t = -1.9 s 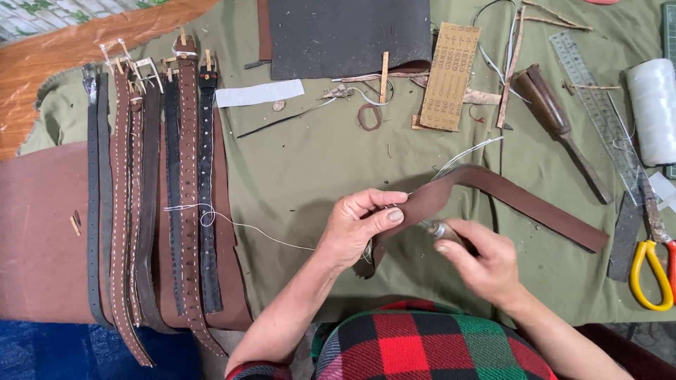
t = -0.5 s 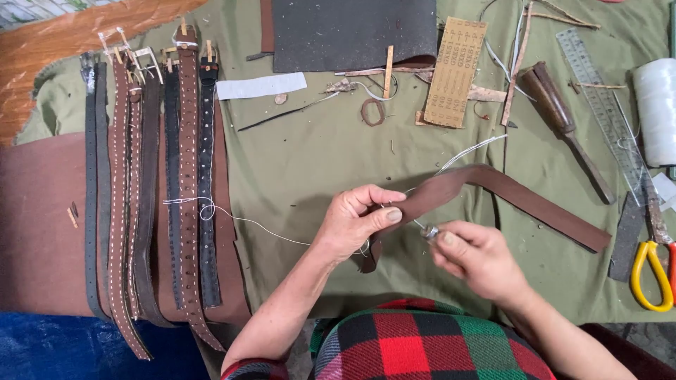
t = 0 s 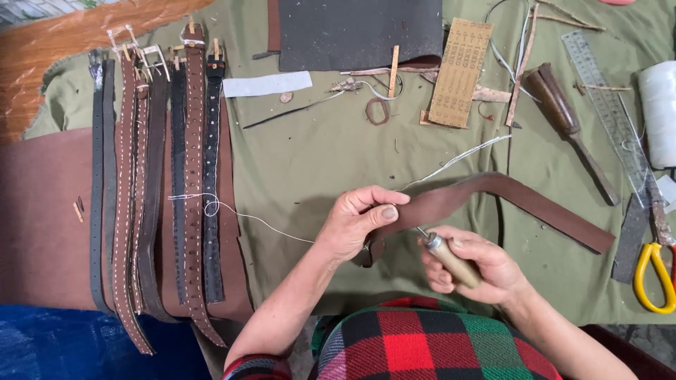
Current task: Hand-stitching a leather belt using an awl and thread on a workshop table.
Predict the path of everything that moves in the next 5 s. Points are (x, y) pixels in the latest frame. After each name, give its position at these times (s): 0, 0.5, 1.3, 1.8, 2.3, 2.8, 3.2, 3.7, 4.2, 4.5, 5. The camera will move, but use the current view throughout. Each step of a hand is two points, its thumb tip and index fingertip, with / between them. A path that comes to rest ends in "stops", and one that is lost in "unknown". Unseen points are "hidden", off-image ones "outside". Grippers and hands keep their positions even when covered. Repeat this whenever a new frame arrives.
brown two-layer leather strap: (473, 187) (472, 182) (472, 188) (477, 194) (477, 197) (470, 183) (471, 182) (467, 179) (468, 177) (466, 174) (463, 169)
wooden-handled awl: (448, 256) (445, 240) (433, 251) (432, 254) (437, 264) (440, 255) (437, 262) (438, 263) (438, 260) (429, 253) (429, 247)
white thread with needle: (463, 156) (463, 156) (463, 156) (463, 156) (463, 156) (463, 156) (448, 176) (449, 181) (449, 180) (447, 181) (435, 184)
left hand: (396, 210)/(400, 197) (401, 223)/(404, 207) (404, 226)/(405, 210) (407, 233)/(411, 220) (408, 240)/(411, 224) (417, 240)/(419, 203) (400, 220)/(410, 211) (412, 223)/(420, 217) (405, 215)/(410, 204) (395, 208)/(403, 200) (389, 209)/(399, 207)
right hand: (449, 244)/(424, 241) (432, 253)/(433, 231) (428, 251)/(429, 247) (433, 260)/(425, 258) (438, 258)/(425, 268) (444, 257)/(427, 257) (447, 260)/(430, 271) (442, 259)/(431, 278) (441, 258)/(430, 275) (433, 252)/(420, 268) (433, 243)/(421, 261)

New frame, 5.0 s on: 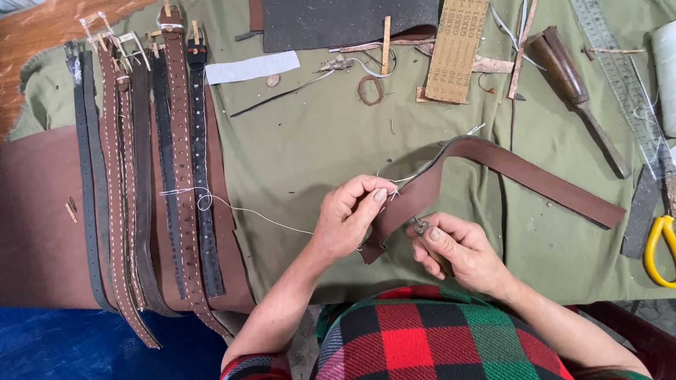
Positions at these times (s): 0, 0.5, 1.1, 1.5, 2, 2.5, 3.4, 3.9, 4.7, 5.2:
brown two-layer leather strap: (459, 147) (456, 143) (461, 157) (462, 157) (451, 129) (447, 134) (442, 128) stops
wooden-handled awl: (426, 231) (420, 220) (419, 230) (426, 228) (427, 232) (451, 236) (444, 232) (444, 232) (440, 211) (445, 229)
white thread with needle: (423, 169) (437, 152) (449, 149) stops
left hand: (382, 193)/(392, 191) (412, 204)/(388, 183) (396, 197)/(384, 196) (395, 191)/(383, 190) (390, 183)/(384, 193) (399, 197)/(410, 176) (386, 184)/(407, 170) (389, 182)/(405, 167) stops
right hand: (429, 227)/(417, 246) (426, 215)/(416, 233) (425, 225)/(407, 233) (420, 235)/(413, 227) (429, 237)/(415, 245) (454, 217)/(432, 235) (448, 216)/(427, 233) (451, 215)/(429, 237) (428, 220)/(436, 204) (447, 209)/(424, 231)

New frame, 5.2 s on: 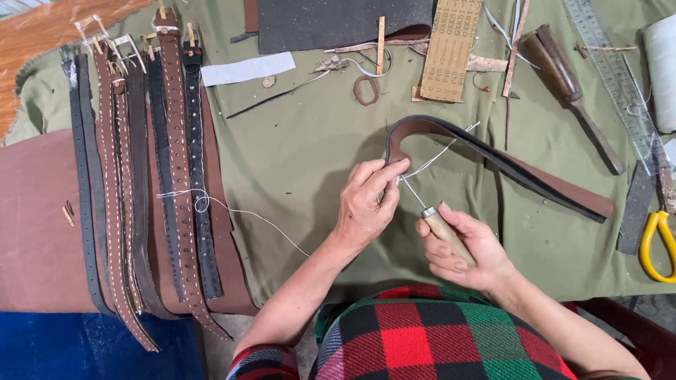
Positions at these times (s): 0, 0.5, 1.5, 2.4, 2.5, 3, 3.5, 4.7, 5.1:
brown two-layer leather strap: (435, 125) (434, 126) (432, 128) (436, 121) (436, 124) (409, 134) (401, 133) (414, 137) (408, 136)
wooden-handled awl: (440, 227) (434, 214) (440, 230) (438, 214) (438, 220) (455, 213) (435, 193) (445, 202) (445, 202)
white thread with needle: (435, 157) (435, 157) (435, 157) (435, 157) (435, 157) (435, 157) (435, 157) (421, 173) (421, 187)
left hand: (387, 178)/(404, 166) (386, 176)/(403, 165) (390, 184)/(408, 166) (391, 179)/(412, 163) (382, 171)/(400, 155) (361, 161)/(359, 128) (378, 180)/(373, 142) (401, 198)/(400, 166) (393, 193)/(388, 158)
right hand: (442, 207)/(420, 229) (435, 218)/(427, 220) (436, 221)/(416, 220) (430, 229)/(427, 208) (439, 229)/(425, 222) (443, 230)/(440, 202) (431, 199)/(442, 177) (420, 212)/(437, 185) (476, 183)/(479, 169)

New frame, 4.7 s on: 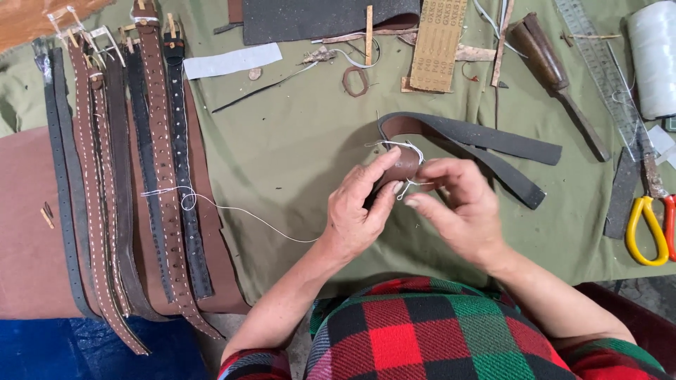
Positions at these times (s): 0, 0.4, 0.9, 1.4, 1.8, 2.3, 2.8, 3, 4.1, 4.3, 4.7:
brown two-layer leather strap: (407, 123) (401, 123) (402, 128) (430, 105) (453, 122) (441, 115) (444, 124) (445, 125) (443, 121) stops
white thread with needle: (416, 156) (419, 170) (416, 165) (417, 160) (418, 178) (392, 175) (402, 193) (410, 190) (482, 193) (477, 180) (493, 178)
left hand: (395, 186)/(394, 154) (386, 182)/(381, 145) (379, 181)/(370, 130) (393, 200)/(409, 162) (393, 190)/(408, 189) (390, 200)/(386, 191) (399, 213)/(399, 199) (397, 211)/(398, 200) (388, 198)/(386, 186) (393, 201)/(392, 188) (397, 201)/(397, 191)
right hand: (414, 199)/(430, 172) (469, 168)/(473, 154) (456, 163)/(443, 155) (425, 172)/(415, 165) (432, 174)/(433, 171) (427, 204)/(427, 197) (409, 193)/(400, 188) (431, 178)/(418, 181) (580, 195)/(563, 186) (529, 180)/(534, 159) (407, 197)/(406, 189)

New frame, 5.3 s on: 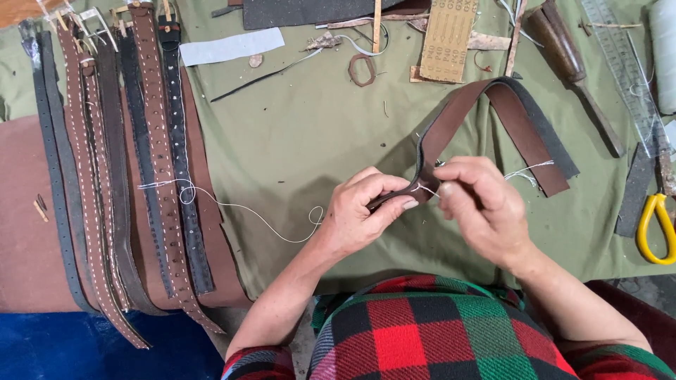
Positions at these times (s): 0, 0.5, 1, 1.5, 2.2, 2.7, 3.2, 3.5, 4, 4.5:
brown two-layer leather strap: (452, 114) (451, 111) (451, 103) (458, 113) (452, 114) (462, 117) (465, 117) (464, 118) (474, 119) (491, 132)
wooden-handled awl: (446, 171) (446, 171) (446, 171) (446, 171) (448, 178) (457, 194) (461, 191) hidden hidden hidden
white thread with needle: (512, 174) (443, 183) (438, 209) (421, 227) (438, 225) stops
left hand: (412, 199)/(412, 187) (402, 195)/(402, 183) (399, 181)/(398, 172) (398, 179)/(400, 172) (383, 178)/(385, 176) (394, 179)/(398, 178) (401, 186)/(405, 184) (406, 187)/(412, 185) (411, 189)/(415, 182) (425, 193)/(429, 184)
right hand: (450, 184)/(439, 174) (449, 182)/(447, 178) (457, 216)/(457, 239) (424, 241)/(428, 257) (437, 189)/(442, 165) (436, 211)/(432, 190) (426, 202)/(425, 184) (425, 198)/(424, 181) (463, 183)/(438, 159) (442, 178)/(436, 171)

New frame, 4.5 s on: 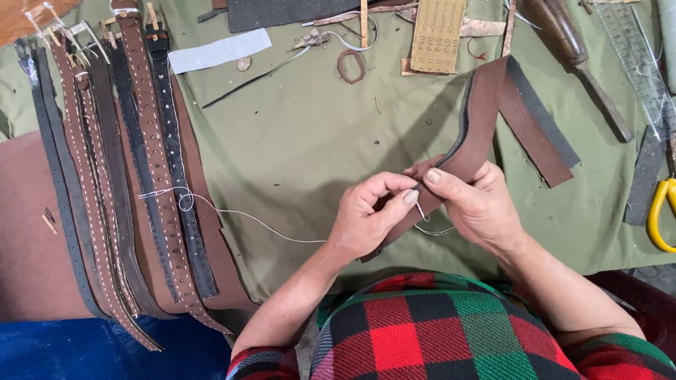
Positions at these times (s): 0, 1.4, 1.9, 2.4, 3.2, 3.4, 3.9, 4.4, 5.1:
brown two-layer leather strap: (477, 127) (493, 133) (494, 133) (489, 126) (491, 116) (489, 121) (488, 121) (487, 108) (474, 113)
left hand: (413, 193)/(417, 184) (426, 201)/(422, 186) (428, 201)/(425, 185) (428, 198)/(428, 185) (431, 191)/(431, 182) (425, 199)/(423, 193) (434, 195)/(425, 211) (426, 181)/(421, 202) (414, 182)/(407, 206)
right hand: (429, 177)/(423, 169) (442, 172)/(429, 171) (448, 172)/(433, 174) (445, 173)/(434, 179) (437, 169)/(427, 183) (441, 168)/(431, 181) (442, 165)/(429, 179) (437, 152)/(428, 166) (458, 179)/(426, 171)

